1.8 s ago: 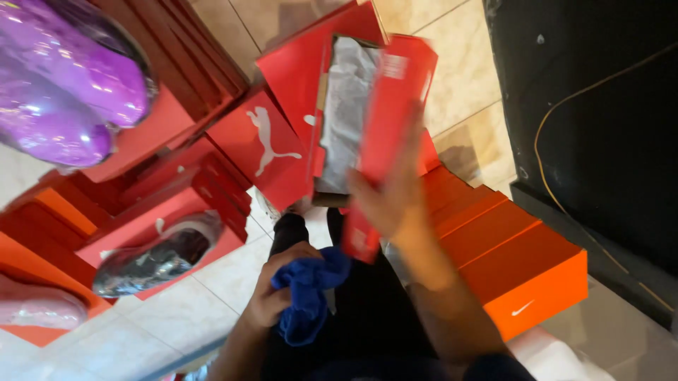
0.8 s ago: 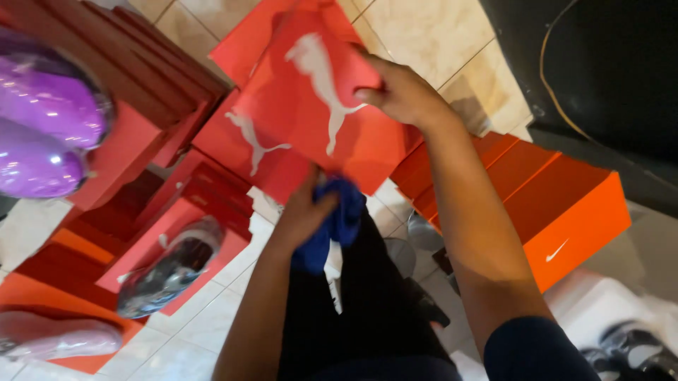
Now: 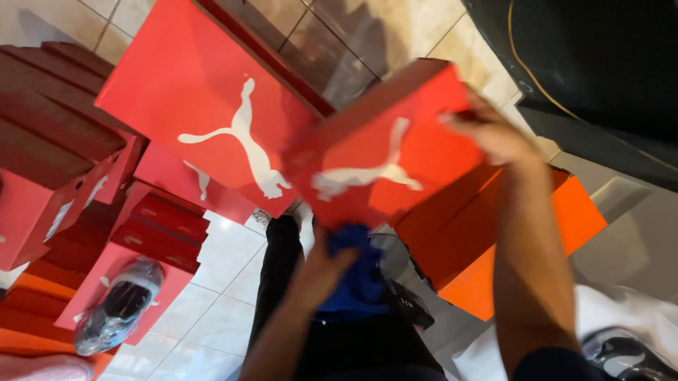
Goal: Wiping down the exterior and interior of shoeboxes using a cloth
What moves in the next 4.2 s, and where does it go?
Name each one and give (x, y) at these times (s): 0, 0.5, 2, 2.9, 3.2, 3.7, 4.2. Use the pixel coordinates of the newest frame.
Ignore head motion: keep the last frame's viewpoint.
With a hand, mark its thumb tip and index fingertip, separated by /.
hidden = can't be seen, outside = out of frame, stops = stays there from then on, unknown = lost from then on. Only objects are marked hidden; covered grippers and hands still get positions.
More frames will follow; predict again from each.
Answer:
blue cloth: (355, 275) (389, 228) (384, 217) (257, 180) (270, 182) (294, 226) (300, 268)
red Puma shoebox: (383, 150) (403, 147) (370, 94) stops
red Puma shoebox: (193, 185) hidden hidden (196, 130) (211, 133) (252, 182) (236, 216)
left hand: (354, 253)/(326, 217) (385, 213)/(383, 200) (380, 209)/(375, 198) (202, 108)/(167, 86) (195, 120)/(167, 98) (242, 155)/(228, 138) (234, 174)/(217, 162)
right hand: (435, 114)/(453, 77) (437, 116)/(432, 105) (404, 137)/(409, 127) (254, 172)/(251, 162) (268, 174)/(262, 169) (291, 226)/(277, 226) (295, 260)/(285, 264)

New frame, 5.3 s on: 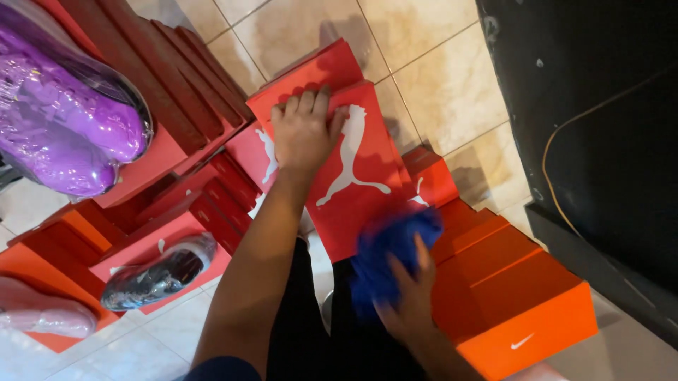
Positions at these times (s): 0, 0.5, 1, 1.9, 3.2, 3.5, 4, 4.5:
blue cloth: (389, 257) (363, 189) (361, 164) (382, 105) (344, 258) (395, 237) (370, 253) (309, 217)
red Puma shoebox: (350, 169) (356, 151) (355, 158) (362, 166) (367, 164) (370, 161) (356, 155) (356, 155)
left hand: (342, 108)/(325, 87) (336, 94)/(333, 79) (310, 97)/(312, 70) (351, 94)/(329, 94) (350, 91)/(326, 95) (348, 89)/(326, 94) (330, 177)/(325, 134) (304, 212)/(296, 201)
right hand: (372, 291)/(386, 253) (338, 224)/(335, 191) (333, 197)/(329, 162) (361, 107)/(375, 79) (396, 246)/(383, 230) (424, 231)/(410, 210) (393, 262)/(372, 245) (364, 161)/(400, 109)

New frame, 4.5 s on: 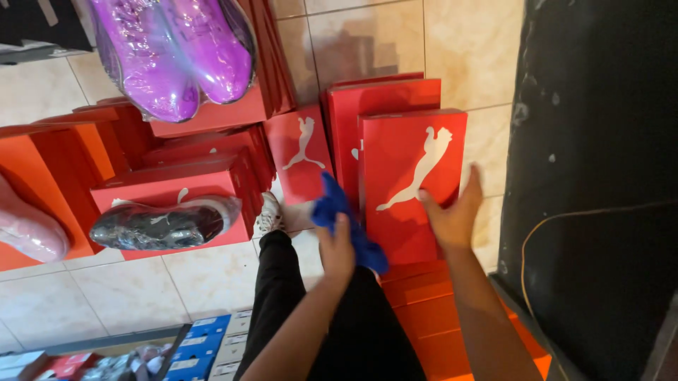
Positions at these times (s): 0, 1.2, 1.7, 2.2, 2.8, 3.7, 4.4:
blue cloth: (347, 222) (351, 218) (356, 249) (354, 235) (390, 110) (349, 232) (350, 264)
left hand: (347, 217)/(338, 203) (353, 202)/(355, 202) (351, 221)/(350, 208) (356, 203)/(357, 190) (464, 109)/(447, 111) (350, 211)/(349, 198) (345, 235)/(347, 224)
right hand: (420, 193)/(470, 165) (411, 187)/(451, 164) (409, 189)/(450, 166) (410, 190)/(450, 166) (406, 197)/(447, 175) (412, 187)/(450, 169) (417, 188)/(452, 165)

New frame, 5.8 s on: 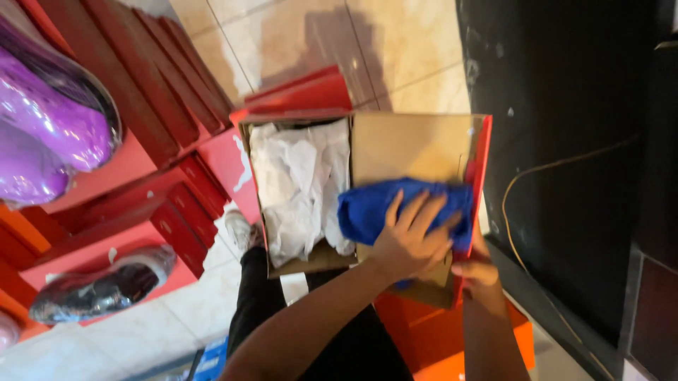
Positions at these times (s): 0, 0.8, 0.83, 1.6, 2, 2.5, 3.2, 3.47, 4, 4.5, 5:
blue cloth: (400, 214) (387, 203) (393, 195) (399, 187) (389, 159) (371, 290) (184, 255) (219, 198) (286, 347) (360, 294) (355, 258)
red Puma shoebox: (355, 199) (357, 194) (356, 196) (353, 198) (350, 205) (372, 193) (302, 190) (303, 210) (380, 273) (406, 243) (391, 212)
left hand: (450, 240)/(457, 216) (430, 234)/(448, 226) (433, 217)/(451, 205) (444, 211)/(463, 189) (444, 177)/(445, 154) (379, 305)/(377, 281) (234, 244)/(225, 213) (259, 177)/(250, 132) (320, 320)/(303, 276) (372, 278)/(360, 261) (352, 237)/(351, 240)
right hand: (454, 281)/(459, 197) (457, 278)/(467, 199) (456, 275)/(466, 195) (462, 274)/(465, 211) (458, 286)/(459, 226) (467, 289)/(479, 200) (283, 230)/(272, 196) (296, 253)/(284, 235) (435, 246)/(439, 237) (443, 217)/(443, 205) (415, 191)/(417, 185)

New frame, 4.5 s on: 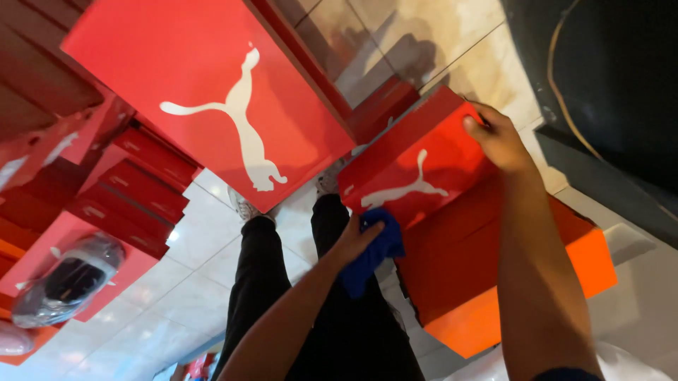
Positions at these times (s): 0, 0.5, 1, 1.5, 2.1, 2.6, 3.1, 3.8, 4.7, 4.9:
blue cloth: (373, 247) (374, 209) (360, 213) (333, 241) (285, 160) (272, 153) (283, 214) (322, 247) (186, 61) outside
red Puma shoebox: (415, 167) (397, 132) (384, 132) (334, 118) stops
red Puma shoebox: (151, 105) (151, 105) (151, 105) (151, 105) (182, 99) (217, 118) (207, 175) (86, 200) (36, 27) (72, 30)
left hand: (384, 225)/(370, 208) (364, 184)/(366, 188) (351, 196)/(351, 191) (312, 217)/(326, 224) (235, 94)/(219, 74) (233, 84)/(218, 66) (228, 128)/(228, 133) outside/(51, 12) outside outside
right hand: (466, 122)/(466, 107) (431, 106)/(435, 99) (421, 112)/(425, 100) (392, 207)/(382, 189) (288, 163)/(284, 165) (279, 147)/(270, 146) (284, 203)/(279, 192) (326, 233)/(323, 224) (191, 104)/(158, 37) (153, 44)/outside

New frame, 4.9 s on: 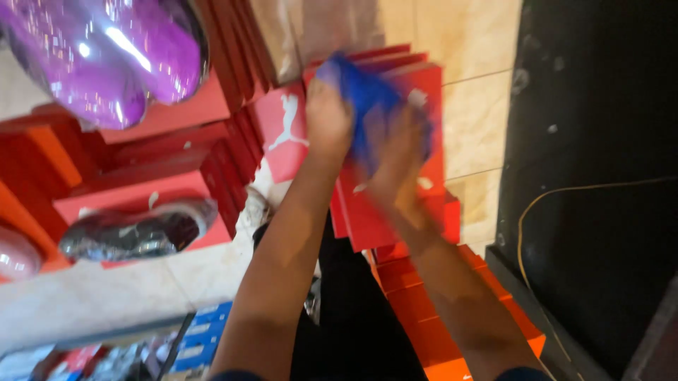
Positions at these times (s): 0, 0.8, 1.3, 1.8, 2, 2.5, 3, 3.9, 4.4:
blue cloth: (376, 114) (397, 113) (408, 174) (441, 150) (438, 150) (438, 208) (338, 247) (361, 243) (322, 135)
red Puma shoebox: (387, 159) (399, 145) (396, 155) (398, 155) (392, 157) (390, 159) (397, 160) (383, 157) (379, 140)
left hand: (349, 81)/(343, 54) (346, 55)/(345, 68) (375, 77)/(355, 83) (378, 79)/(352, 83) (379, 83)/(352, 84) (378, 82)/(350, 84) (382, 83)/(354, 84) (355, 269)/(354, 208) (333, 140)/(309, 119)
right hand: (364, 146)/(385, 105) (364, 158)/(373, 125) (376, 199)/(394, 173) (438, 156)/(441, 150) (435, 149)/(435, 150) (445, 214)/(433, 225) (375, 226)/(372, 232) (375, 279)/(369, 229) (388, 152)/(441, 114)

